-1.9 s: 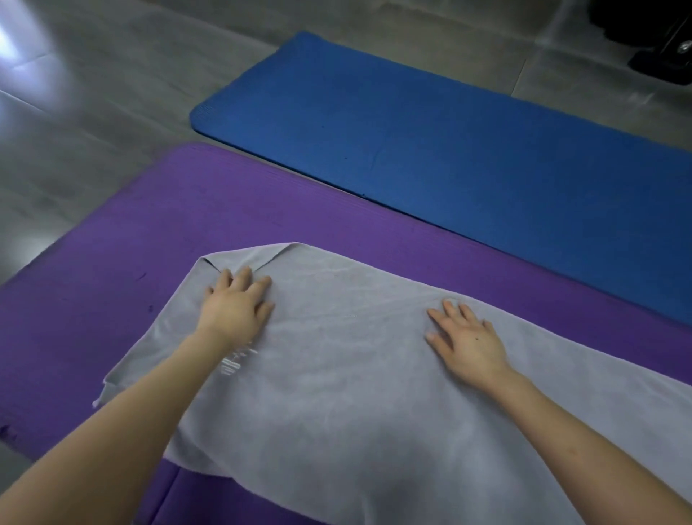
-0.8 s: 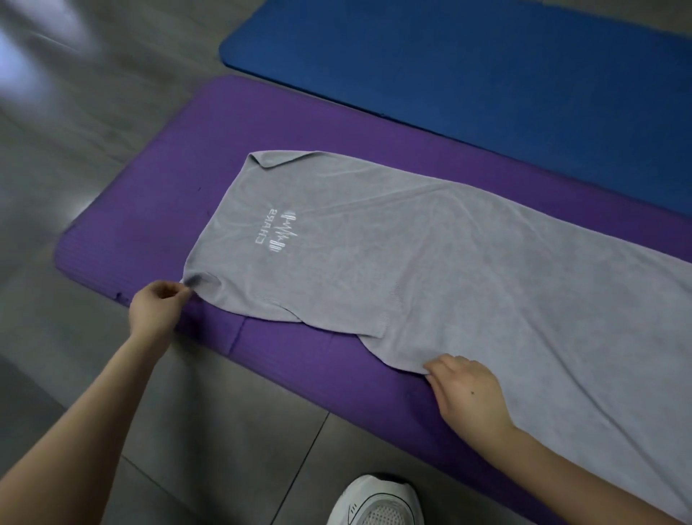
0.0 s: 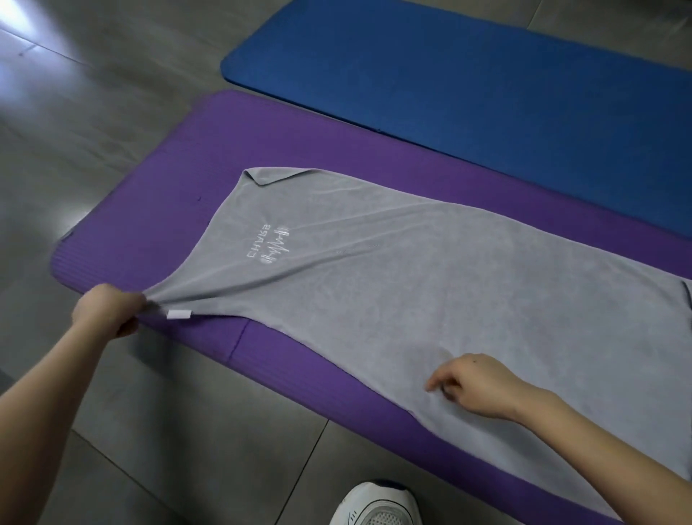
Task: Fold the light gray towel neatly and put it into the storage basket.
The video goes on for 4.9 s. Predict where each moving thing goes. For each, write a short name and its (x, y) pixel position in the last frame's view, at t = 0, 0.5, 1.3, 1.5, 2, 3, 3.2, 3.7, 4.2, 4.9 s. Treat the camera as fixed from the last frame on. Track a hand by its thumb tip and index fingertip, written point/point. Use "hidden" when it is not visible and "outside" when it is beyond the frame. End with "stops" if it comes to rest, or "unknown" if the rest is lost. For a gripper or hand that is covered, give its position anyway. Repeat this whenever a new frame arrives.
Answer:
light gray towel: (470, 308) (461, 309) (448, 300) (446, 307) (424, 306) (422, 293) (419, 303) stops
left hand: (146, 304)/(131, 314) (247, 280)/(241, 271) (265, 342)/(265, 339) (248, 357)/(245, 362) (288, 222)/(276, 205) (288, 149)/(281, 127) (323, 187)/(316, 170) (287, 202)/(277, 188) (224, 269)/(208, 247) (365, 248)/(359, 228)
right hand: (442, 378)/(417, 379) (393, 419)/(399, 402) (388, 382)/(393, 388) (377, 402)/(387, 408) (414, 258)/(422, 241) (406, 250)/(414, 226) (406, 250)/(415, 228) (405, 246)/(414, 227) (381, 293)/(389, 275) (468, 330)/(465, 327)

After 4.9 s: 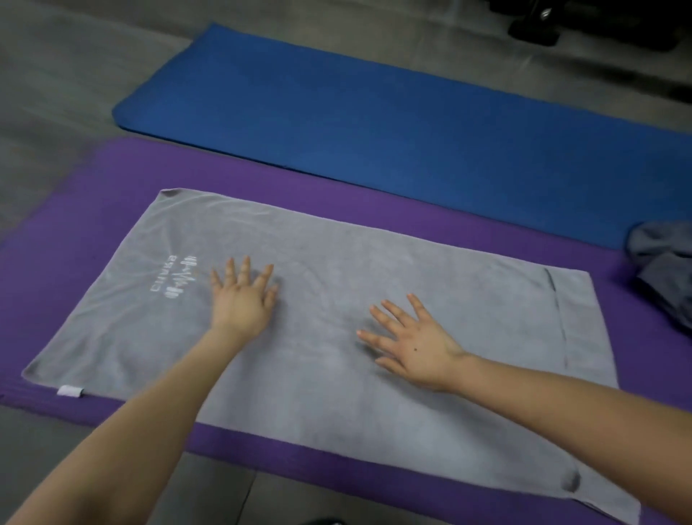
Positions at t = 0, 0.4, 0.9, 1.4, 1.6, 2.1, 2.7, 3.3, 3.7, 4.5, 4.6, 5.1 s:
light gray towel: (346, 330) (346, 330) (346, 330) (346, 330) (346, 330) (294, 327) (289, 311) (453, 345) (533, 359) (499, 356) (511, 356) (493, 356)
left hand: (274, 285)/(268, 266) (435, 310)/(441, 286) (441, 313)/(432, 301) (101, 292)/(100, 288) (67, 317)/(55, 311) (65, 319)/(59, 319) (114, 294)/(109, 297) (401, 315)/(395, 297) (659, 386)/(665, 370) (607, 426)/(599, 424) (546, 414)/(537, 414) (392, 445)/(415, 418)
right hand: (376, 349)/(379, 345) (540, 399)/(530, 404) (491, 368)/(482, 361) (285, 271)/(283, 258) (213, 237)/(211, 220) (168, 204)/(163, 179) (235, 165)/(228, 170) (487, 219)/(476, 208) (616, 242)/(613, 225) (603, 291)/(600, 276) (603, 312)/(597, 301) (600, 507)/(602, 479)

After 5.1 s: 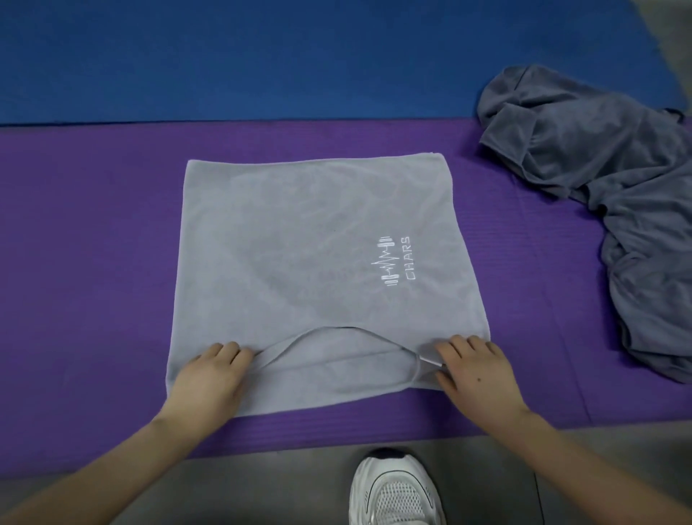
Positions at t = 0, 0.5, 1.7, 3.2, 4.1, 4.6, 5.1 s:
light gray towel: (324, 276) (322, 283) (320, 272) (306, 285) (257, 290) (258, 287) (249, 284)
left hand: (229, 398)/(246, 365) (155, 432)/(209, 408) (188, 173)/(185, 184) (159, 370)/(145, 350) (228, 352)/(210, 359) (227, 349)/(205, 359) (158, 377)/(153, 377)
right hand: (448, 384)/(446, 359) (492, 389)/(468, 392) (442, 159)/(448, 164) (421, 304)/(425, 284) (264, 203)/(259, 189) (233, 173)/(235, 180) (192, 180)/(179, 172)

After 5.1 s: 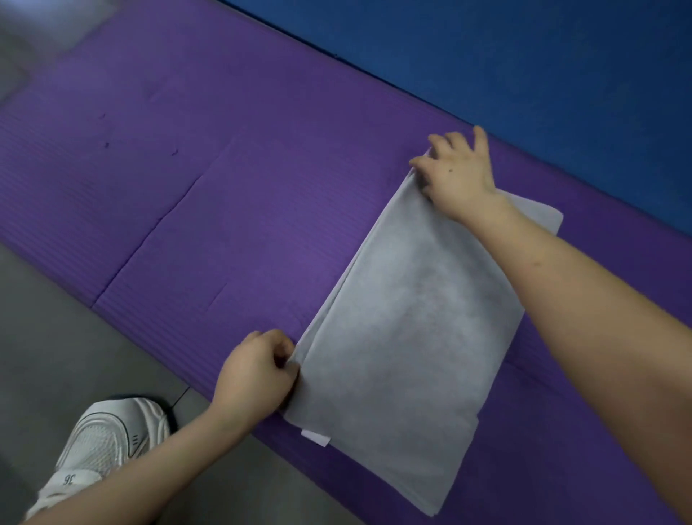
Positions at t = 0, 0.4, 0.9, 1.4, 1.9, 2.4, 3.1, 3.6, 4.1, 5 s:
light gray towel: (422, 319) (418, 323) (433, 342) (443, 346) (454, 380) (447, 325) (463, 317) (449, 323) (448, 326) (441, 277)
left hand: (296, 355)/(292, 353) (311, 375)/(301, 364) (320, 218)/(331, 190) (294, 381)/(311, 380) (294, 349)/(296, 357) (344, 233)/(339, 221) (352, 217)/(323, 205) (369, 417)/(407, 426) (424, 449)/(430, 425) (389, 372)/(424, 317)
right hand: (429, 179)/(419, 163) (520, 229)/(539, 210) (575, 423)/(616, 411) (591, 469)/(555, 434) (608, 506)/(575, 481) (593, 344)/(593, 335) (564, 455)/(557, 412) (470, 428)/(449, 407) outside/(463, 413) (464, 309)/(490, 268)

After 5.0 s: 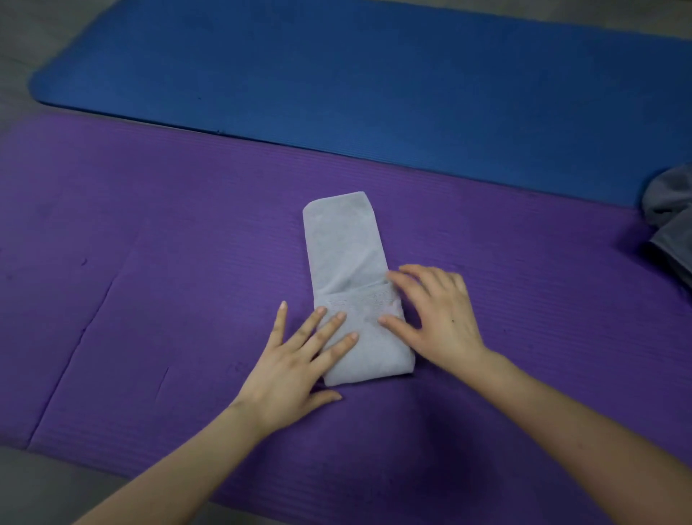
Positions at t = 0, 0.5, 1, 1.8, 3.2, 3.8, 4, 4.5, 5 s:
light gray towel: (355, 292) (358, 301) (367, 329) (366, 318) hidden hidden hidden hidden outside
left hand: (342, 392)/(354, 331) (334, 391)/(358, 337) (334, 309)/(317, 276) (348, 326)/(337, 280) unknown
right hand: (379, 313)/(389, 271) (408, 393)/(369, 335) (378, 295)/(370, 279) (382, 332)/(396, 274) unknown

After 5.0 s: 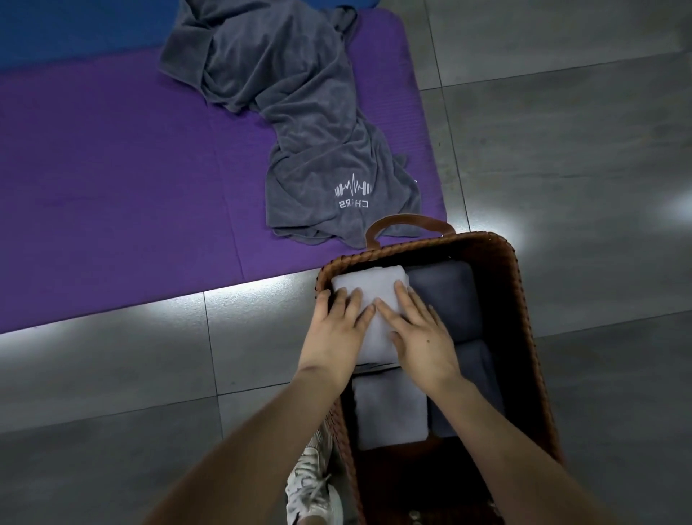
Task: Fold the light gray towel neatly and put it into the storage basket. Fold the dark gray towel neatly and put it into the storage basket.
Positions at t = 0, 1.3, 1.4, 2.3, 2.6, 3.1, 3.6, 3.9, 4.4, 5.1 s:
light gray towel: (372, 314) (244, 310) (244, 310) hidden hidden hidden hidden hidden hidden hidden
dark gray towel: (308, 108) (308, 108) (308, 108) (308, 108) (271, 115) (123, 185) (160, 196) (162, 202) (24, 190) outside
left hand: (356, 338)/(372, 290) outside outside (65, 152)/(66, 135) (31, 145)/(39, 136) (5, 194)/(13, 210) (29, 206)/(29, 204) (38, 208)/(37, 199) outside outside
right hand: (396, 335)/(379, 293) outside/(26, 175) outside/(54, 174) (215, 112)/(226, 93) (188, 110)/(185, 116) outside (94, 143)/(94, 118) (98, 120)/(106, 114) outside outside

